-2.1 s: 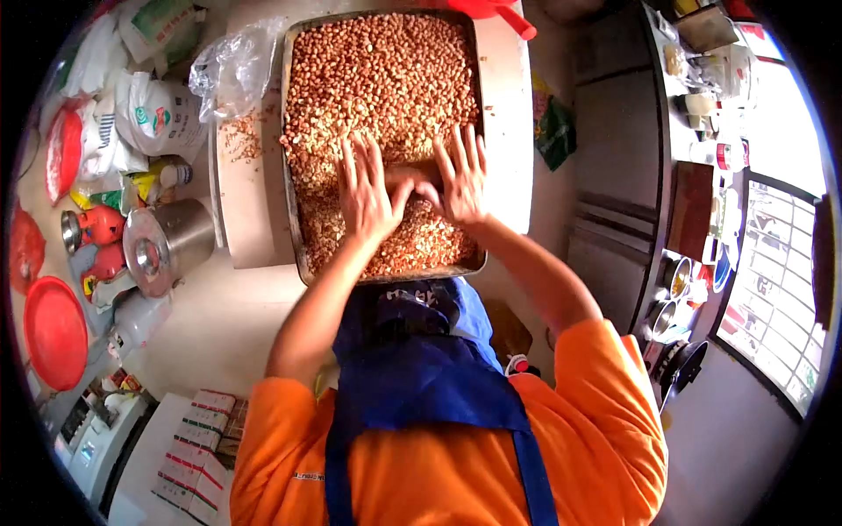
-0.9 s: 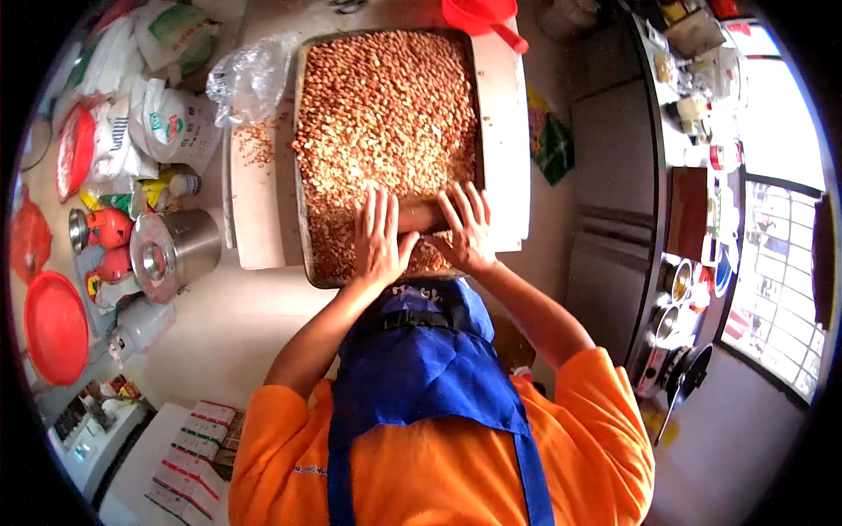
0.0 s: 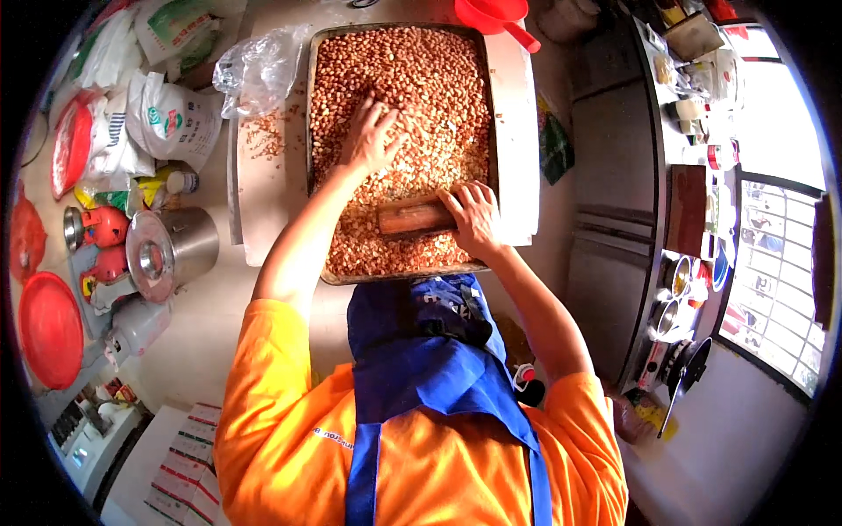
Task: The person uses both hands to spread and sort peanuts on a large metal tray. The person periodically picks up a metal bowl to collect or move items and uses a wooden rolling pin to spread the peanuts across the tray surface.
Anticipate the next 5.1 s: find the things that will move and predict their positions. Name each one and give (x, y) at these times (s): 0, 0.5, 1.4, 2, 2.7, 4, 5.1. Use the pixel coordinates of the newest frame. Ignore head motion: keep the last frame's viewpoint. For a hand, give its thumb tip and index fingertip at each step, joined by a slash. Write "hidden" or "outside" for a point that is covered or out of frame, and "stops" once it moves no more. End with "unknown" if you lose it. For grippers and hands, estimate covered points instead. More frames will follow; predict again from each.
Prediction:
wooden rolling pin: (428, 216) (407, 215) (405, 191) (407, 163) (423, 218) (424, 213) (372, 158)
left hand: (408, 138)/(393, 111) (391, 184)/(389, 171) (399, 211)/(378, 165) (400, 125)/(356, 87) (403, 244)/(397, 195) (363, 133)/(332, 108) (364, 95)/(329, 60)
right hand: (456, 220)/(443, 188) (433, 225)/(420, 189) (426, 204)/(432, 158) (406, 128)/(438, 80) (455, 229)/(451, 190) (443, 226)/(438, 187) (371, 118)/(404, 73)

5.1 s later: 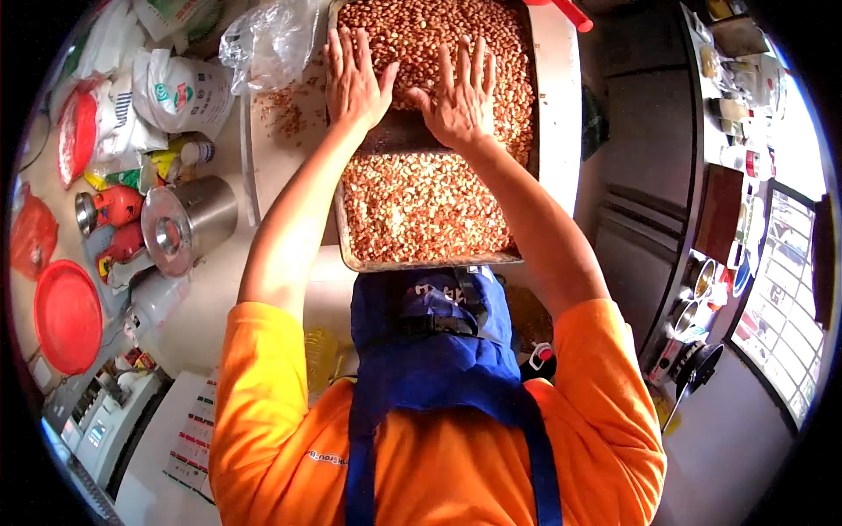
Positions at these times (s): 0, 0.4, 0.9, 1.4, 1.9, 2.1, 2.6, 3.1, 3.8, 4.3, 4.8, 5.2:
wooden rolling pin: (405, 133) (411, 174) (425, 185) (422, 190) (445, 198) (435, 154) (438, 198) (456, 190) (438, 193) (419, 154) (412, 162) (426, 193)
left hand: (400, 67)/(359, 27) (400, 196)/(379, 146) (425, 193)/(392, 137) (417, 203)/(386, 155) (444, 217)/(412, 164) (438, 121)/(389, 72) (408, 188)/(398, 170) (413, 125)/(366, 84) (418, 217)/(418, 170) (416, 151)/(374, 97) (409, 175)/(376, 127) (407, 217)/(389, 172)
right hand: (407, 94)/(446, 45) (432, 188)/(430, 142) (431, 189)/(463, 137) (439, 204)/(449, 158) (459, 215)/(482, 163) (445, 124)/(478, 74) (469, 206)/(476, 180) (497, 135)/(519, 97) (465, 214)/(467, 171) (421, 154)/(459, 100) (430, 182)/(440, 132) (449, 211)/(458, 167)

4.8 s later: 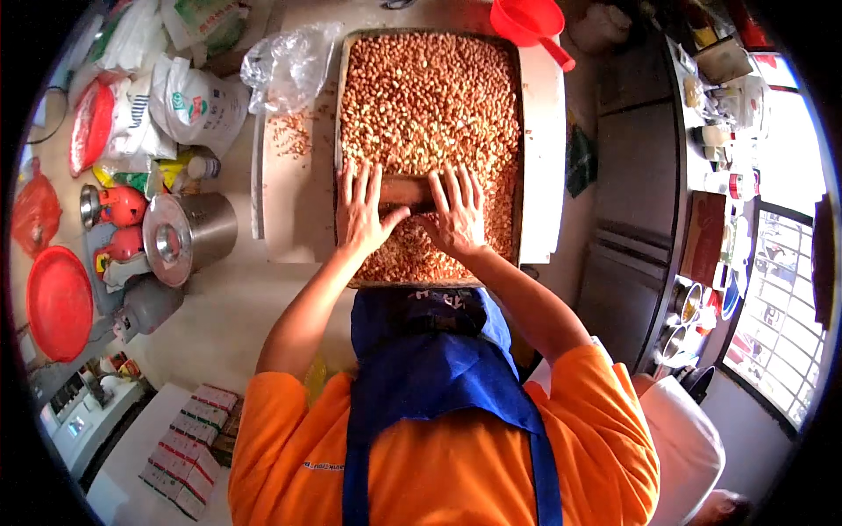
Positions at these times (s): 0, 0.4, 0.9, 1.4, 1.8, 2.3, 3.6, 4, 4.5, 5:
wooden rolling pin: (405, 192) (417, 222) (402, 179) (421, 220) (425, 181) (419, 216) (431, 212) (437, 201) (433, 231) (444, 222)
left hand: (402, 203)/(374, 157) (399, 244)/(384, 200) (394, 137)/(347, 101) (404, 246)/(389, 201) (418, 147)/(375, 104) (402, 237)/(386, 191) (412, 237)/(410, 192) (435, 170)/(395, 127) (412, 225)/(407, 217) (405, 152)/(390, 134)
right hand: (421, 211)/(432, 164) (438, 238)/(447, 197) (409, 143)/(440, 100) (447, 235)/(442, 196) (429, 151)/(464, 107) (445, 234)/(446, 192) (462, 232)/(461, 191) (444, 178)/(472, 130) (460, 235)/(466, 207) (454, 170)/(471, 128)

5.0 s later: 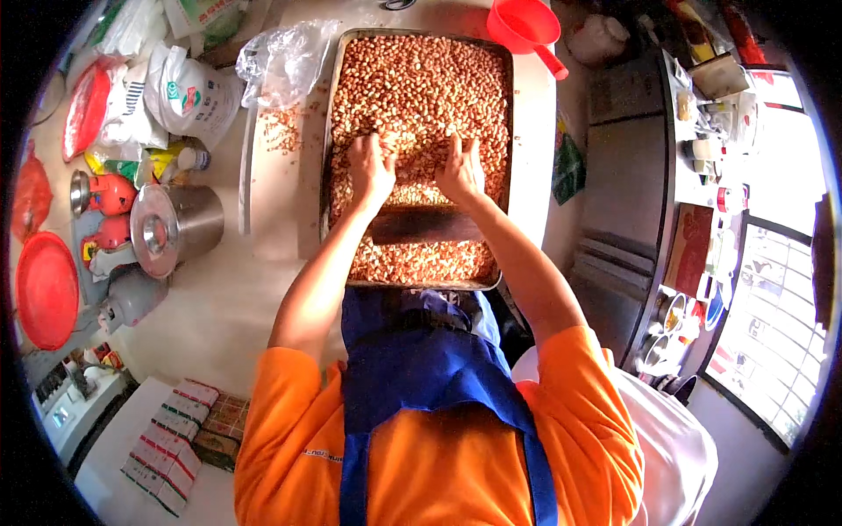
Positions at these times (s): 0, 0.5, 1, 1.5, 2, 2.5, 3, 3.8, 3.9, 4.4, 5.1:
wooden rolling pin: (428, 225) (417, 226) (400, 185) (397, 197) (400, 214) (399, 205) (414, 234) (415, 226) (415, 226) (412, 231) (409, 165)
left hand: (392, 154)/(378, 136) (406, 247)/(399, 200) (399, 177)/(370, 127) (396, 211)/(373, 161) (398, 220)/(365, 172) (398, 209)/(364, 166) (403, 258)/(379, 213) (380, 180)/(350, 154) (368, 157)/(332, 133) (403, 217)/(401, 183) (407, 140)/(372, 93)
right hand: (439, 174)/(458, 134) (444, 239)/(442, 198) (398, 180)/(433, 132) (420, 209)/(422, 166) (411, 219)/(430, 174) (415, 210)/(428, 171) (436, 247)/(447, 209) (472, 192)/(492, 156) (472, 171)/(487, 132) (431, 216)/(432, 180) (414, 141)/(451, 98)

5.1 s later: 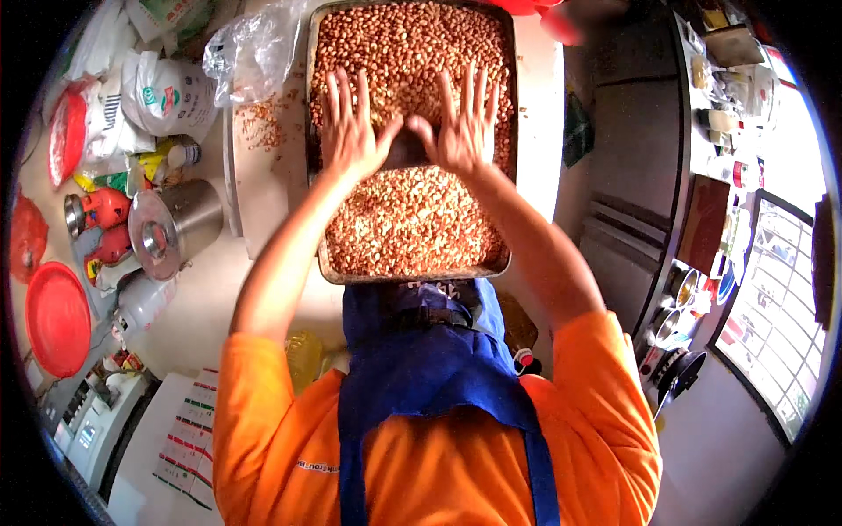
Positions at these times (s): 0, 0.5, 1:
wooden rolling pin: (407, 149) (412, 179) (409, 186)
left hand: (402, 120)/(357, 71) (394, 204)/(379, 153) (400, 178)/(354, 132)
right hand: (410, 122)/(448, 69) (436, 193)/(437, 148) (415, 179)/(442, 124)

